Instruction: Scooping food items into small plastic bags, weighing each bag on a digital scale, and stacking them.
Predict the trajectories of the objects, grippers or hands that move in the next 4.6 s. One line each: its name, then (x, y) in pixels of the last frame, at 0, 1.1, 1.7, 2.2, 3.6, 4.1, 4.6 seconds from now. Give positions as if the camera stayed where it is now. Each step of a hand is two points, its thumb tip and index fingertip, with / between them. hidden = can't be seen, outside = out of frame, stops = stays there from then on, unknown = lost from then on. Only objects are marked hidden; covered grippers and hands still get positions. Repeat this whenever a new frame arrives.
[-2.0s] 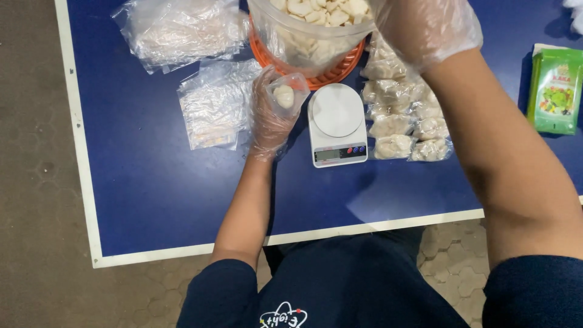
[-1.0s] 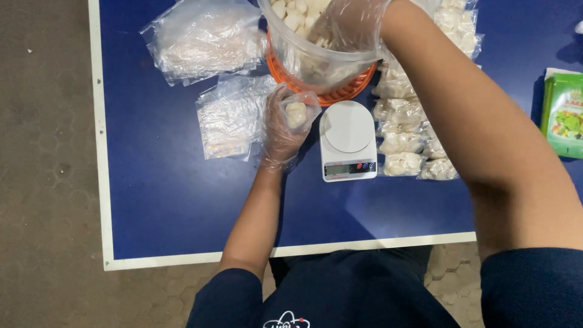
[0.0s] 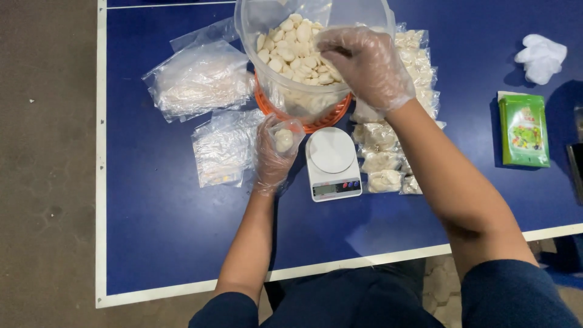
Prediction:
left hand: (298, 139)/(274, 117) (296, 139)/(272, 117) (293, 137)/(271, 116) (294, 136)/(269, 115) (294, 139)/(270, 117) (293, 134)/(274, 115) (291, 129)/(270, 106)
right hand: (324, 51)/(318, 48) (309, 74)/(307, 48) (307, 77)/(296, 76) (302, 48)/(287, 42) (298, 56)/(279, 51) (227, 183)/(202, 174) (213, 184)/(208, 183)

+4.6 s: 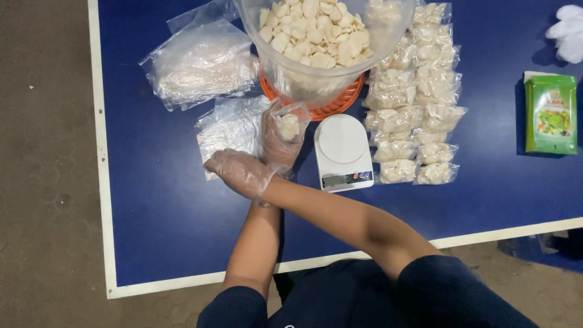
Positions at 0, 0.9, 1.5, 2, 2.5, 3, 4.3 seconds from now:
small clear bag of pale chips: (290, 125) (292, 121) (292, 121) (293, 120) (292, 119) (300, 123) (390, 268)
left hand: (304, 113)/(282, 88) (306, 120)/(280, 97) (305, 118)/(283, 97) (305, 115)/(284, 96) (305, 116)/(284, 95) (311, 119)/(292, 98) (408, 280)/(410, 249)
right hand: (222, 171)/(217, 170) (321, 47)/(317, 9) (327, 55)/(312, 52) (318, 33)/(316, 47) (311, 42)/(299, 5) (338, 45)/(347, 22) (396, 271)/(390, 258)

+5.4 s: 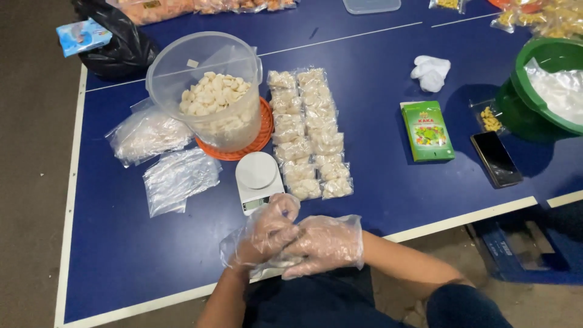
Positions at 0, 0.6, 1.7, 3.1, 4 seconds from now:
small clear bag of pale chips: (281, 241) (268, 207) (244, 178) (258, 201) (253, 169)
left hand: (300, 227)/(285, 237) (277, 220)/(271, 196) (259, 185)/(258, 167) (269, 208)/(257, 193) (257, 168)/(246, 163)
right hand: (285, 275)/(281, 260) (278, 226)/(290, 223) (257, 155)/(246, 144) (266, 193)/(258, 189) (244, 245)/(241, 238)

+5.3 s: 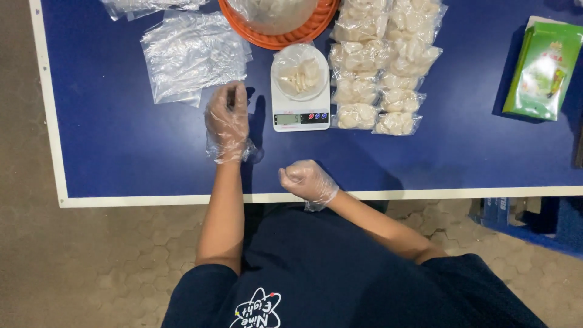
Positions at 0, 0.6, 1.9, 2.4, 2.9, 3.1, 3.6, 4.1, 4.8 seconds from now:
small clear bag of pale chips: (300, 75) (304, 74) (285, 98) (295, 109) (293, 111) (285, 111) (286, 106) (302, 115) (305, 136)
left hand: (240, 84)/(241, 88) (299, 66)/(287, 56) (287, 103)/(273, 69) (305, 126)/(289, 88) (307, 124)/(287, 96) (290, 109)/(274, 84) (287, 101)/(274, 82) (306, 130)/(286, 89) (299, 132)/(296, 132)
right hand: (278, 170)/(297, 183) (277, 170)/(298, 180) (361, 99)/(391, 71) (354, 116)/(354, 95) (384, 96)/(379, 90) (349, 139)/(349, 112) (389, 98)/(424, 111) (305, 136)/(315, 106) (294, 145)/(308, 135)

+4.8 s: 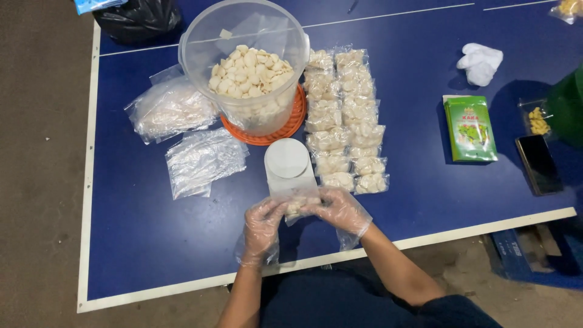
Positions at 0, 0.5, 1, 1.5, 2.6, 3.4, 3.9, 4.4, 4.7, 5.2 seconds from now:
small clear bag of pale chips: (300, 205) (295, 208) (295, 206) (298, 206) (310, 171) (316, 169) (316, 157) (320, 153) (314, 163) (305, 185)
left hand: (293, 200)/(291, 201) (304, 207)/(298, 204) (301, 203)/(294, 200) (303, 205)/(298, 203) (314, 176)/(309, 159) (312, 170)/(307, 158) (317, 166)/(310, 142) (323, 156)/(313, 141) (314, 158)/(313, 149) (311, 187)/(306, 175)
right hand: (290, 209)/(301, 201) (291, 215)/(297, 192) (300, 205)/(301, 194) (302, 205)/(307, 200) (318, 169)/(315, 156) (329, 164)/(327, 155) (314, 172)/(310, 145) (309, 166)/(313, 135) (317, 165)/(315, 149) (303, 194)/(304, 174)

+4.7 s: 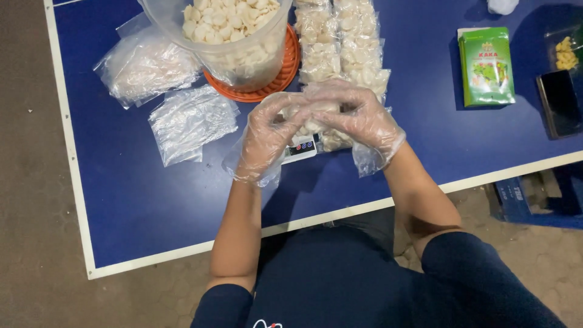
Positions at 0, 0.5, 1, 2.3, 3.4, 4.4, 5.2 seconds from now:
small clear bag of pale chips: (310, 115) (302, 141) (333, 121) (328, 98) stops
single empty clear plastic bag: hidden hidden hidden (192, 120) (171, 121) (137, 111) (303, 192)
small stack of empty clear bags: (191, 124) (191, 124) (191, 124) (191, 124) (178, 119) (146, 131) (146, 131)
left hand: (309, 110)/(307, 99) (308, 143)/(302, 130) (333, 132)/(325, 114) (233, 123)/(213, 111) (154, 120)/(151, 123) (104, 145)/(116, 136) (273, 159)/(272, 157)
right hand: (313, 118)/(309, 98) (299, 151)/(299, 129) (334, 124)/(334, 116) (302, 175)/(304, 174) (270, 194)/(268, 190) (269, 195)/(268, 191) (295, 166)/(294, 169)

